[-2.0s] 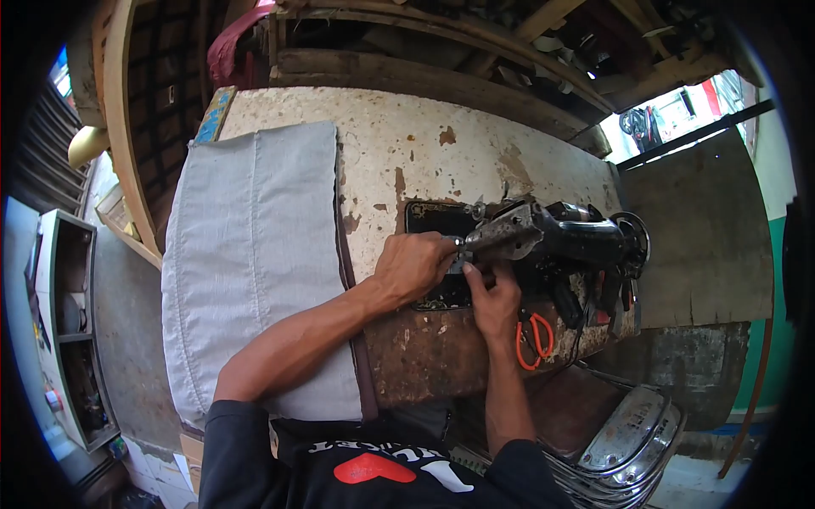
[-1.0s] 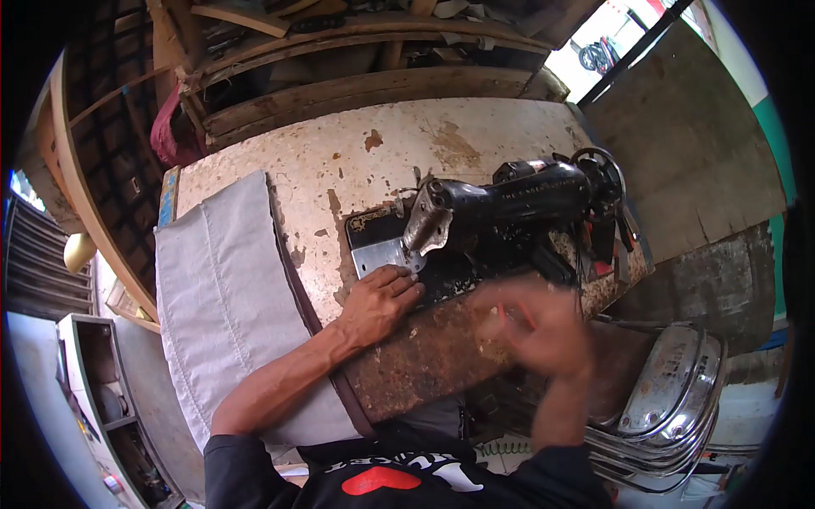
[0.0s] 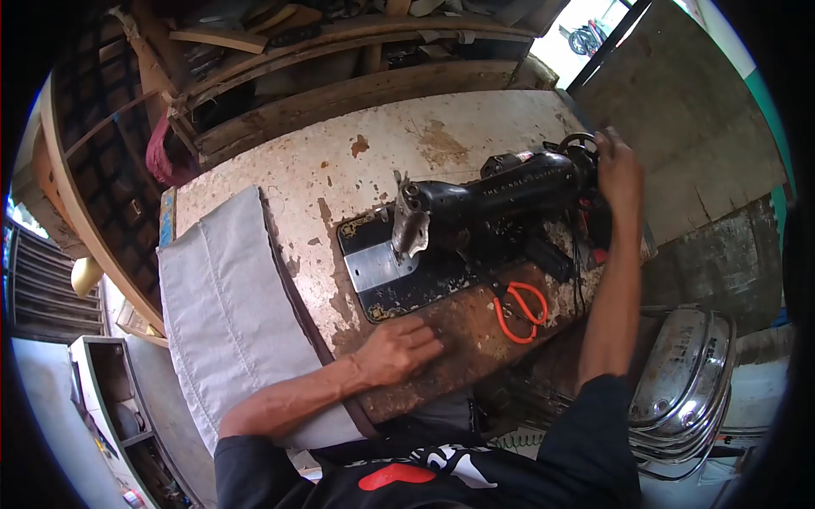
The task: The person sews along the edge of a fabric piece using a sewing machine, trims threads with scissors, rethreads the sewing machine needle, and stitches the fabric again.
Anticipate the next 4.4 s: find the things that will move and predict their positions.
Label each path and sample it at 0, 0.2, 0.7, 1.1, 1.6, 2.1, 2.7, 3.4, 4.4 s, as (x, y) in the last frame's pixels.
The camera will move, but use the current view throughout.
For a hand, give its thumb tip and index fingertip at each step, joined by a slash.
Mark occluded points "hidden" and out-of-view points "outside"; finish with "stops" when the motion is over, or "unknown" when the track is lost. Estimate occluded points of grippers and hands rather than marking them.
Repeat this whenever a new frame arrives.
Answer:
light grey fabric with brown trim: (242, 318) (242, 318) (242, 318) (242, 318) (259, 330) (289, 334) (284, 334) (286, 331) (288, 321)
left hand: (423, 358)/(436, 343) (427, 367)/(441, 352) (407, 302)/(409, 280) (349, 247)/(340, 233) (284, 200)/(277, 202) (341, 180)/(338, 175) (349, 173)/(333, 176) (334, 171)/(322, 169) (337, 195)/(329, 179)
right hand: (606, 134)/(610, 134) (475, 244)/(482, 240) (420, 294)/(422, 287) (443, 248)/(444, 240) (373, 381)/(373, 366) (404, 370)/(405, 363) (395, 388)/(396, 351) (410, 398)/(398, 355) (407, 396)/(398, 353)

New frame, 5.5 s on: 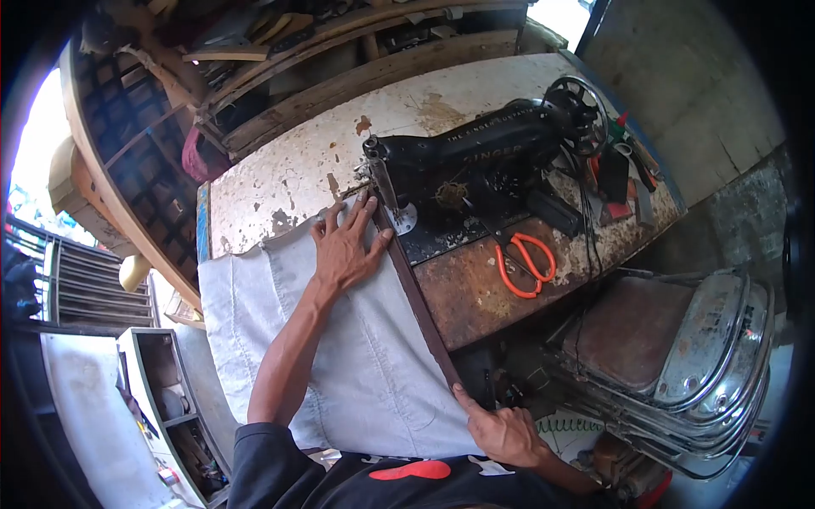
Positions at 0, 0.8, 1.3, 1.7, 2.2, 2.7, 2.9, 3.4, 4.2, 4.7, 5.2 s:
light grey fabric with brown trim: (331, 337) (327, 349) (317, 349) (314, 343) (317, 336) (315, 330) (315, 330) (318, 328) (320, 326) (323, 327) (332, 333)
left hand: (387, 234)/(371, 200) (418, 269)/(402, 229) (416, 286)/(401, 244) (418, 281)/(401, 238) (419, 268)/(398, 220) (418, 267)/(400, 220) (417, 267)/(400, 220) (414, 264)/(403, 225) (429, 301)/(426, 267) (410, 306)/(414, 280) (400, 285)/(411, 249)
right hand: (473, 424)/(459, 385) (473, 426)/(463, 410) (401, 223)/(406, 212) (417, 238)/(423, 235) (423, 212)/(427, 209) (398, 145)/(394, 145) (400, 169)/(394, 156) (446, 284)/(443, 278) (430, 245)/(417, 227) (435, 302)/(420, 278) (451, 360)/(432, 342)

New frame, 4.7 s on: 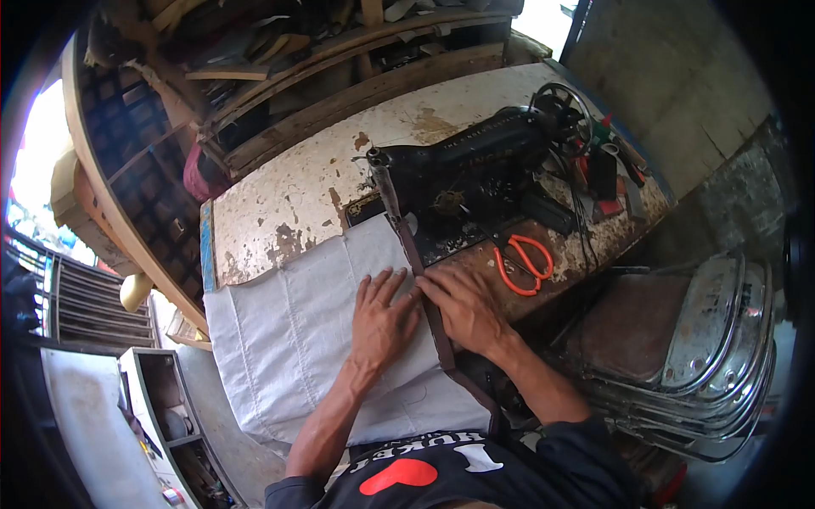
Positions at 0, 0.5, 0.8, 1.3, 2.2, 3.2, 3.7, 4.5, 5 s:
light grey fabric with brown trim: (331, 333) (340, 339) (336, 332) (328, 323) (329, 310) (336, 289) (331, 293) stops
left hand: (415, 310)/(418, 284) (404, 290)/(413, 255) (412, 304)/(418, 268) unknown
right hand: (440, 305)/(424, 282) (458, 361)/(438, 343) (467, 366)/(444, 347) (465, 353)/(440, 332) (452, 309)/(418, 293) (461, 372)/(439, 361) (462, 371)/(439, 360) (457, 367)/(444, 355) (465, 365)/(450, 356)

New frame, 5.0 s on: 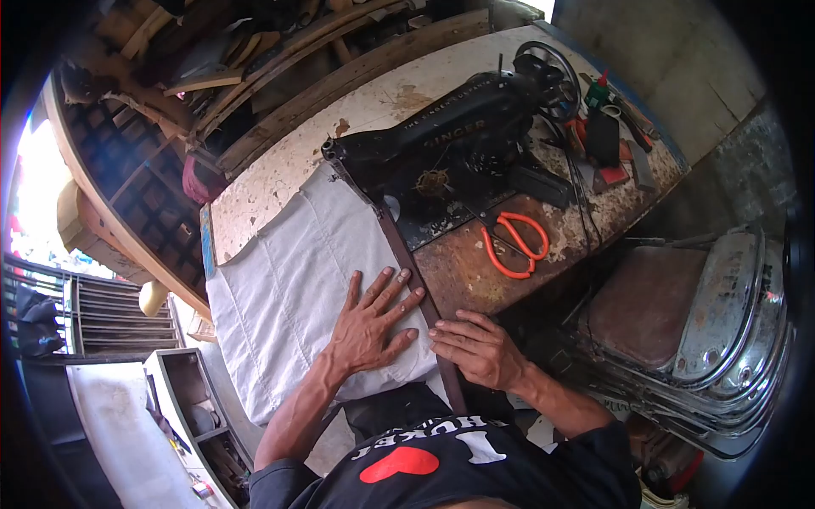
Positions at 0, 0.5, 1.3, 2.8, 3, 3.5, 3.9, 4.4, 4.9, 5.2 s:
light grey fabric with brown trim: (316, 290) (315, 285) (301, 273) (304, 266) (310, 267) (308, 263) (306, 263) (292, 250) (289, 228) (288, 217)
right hand: (453, 355)/(436, 346) (451, 339)/(431, 330) (432, 302)/(412, 291) (454, 347)/(427, 335) (456, 350)/(433, 333) (453, 347)/(437, 334) (445, 336)/(428, 321) (427, 316)/(410, 300) (411, 292)/(398, 276) (405, 282)/(394, 267)

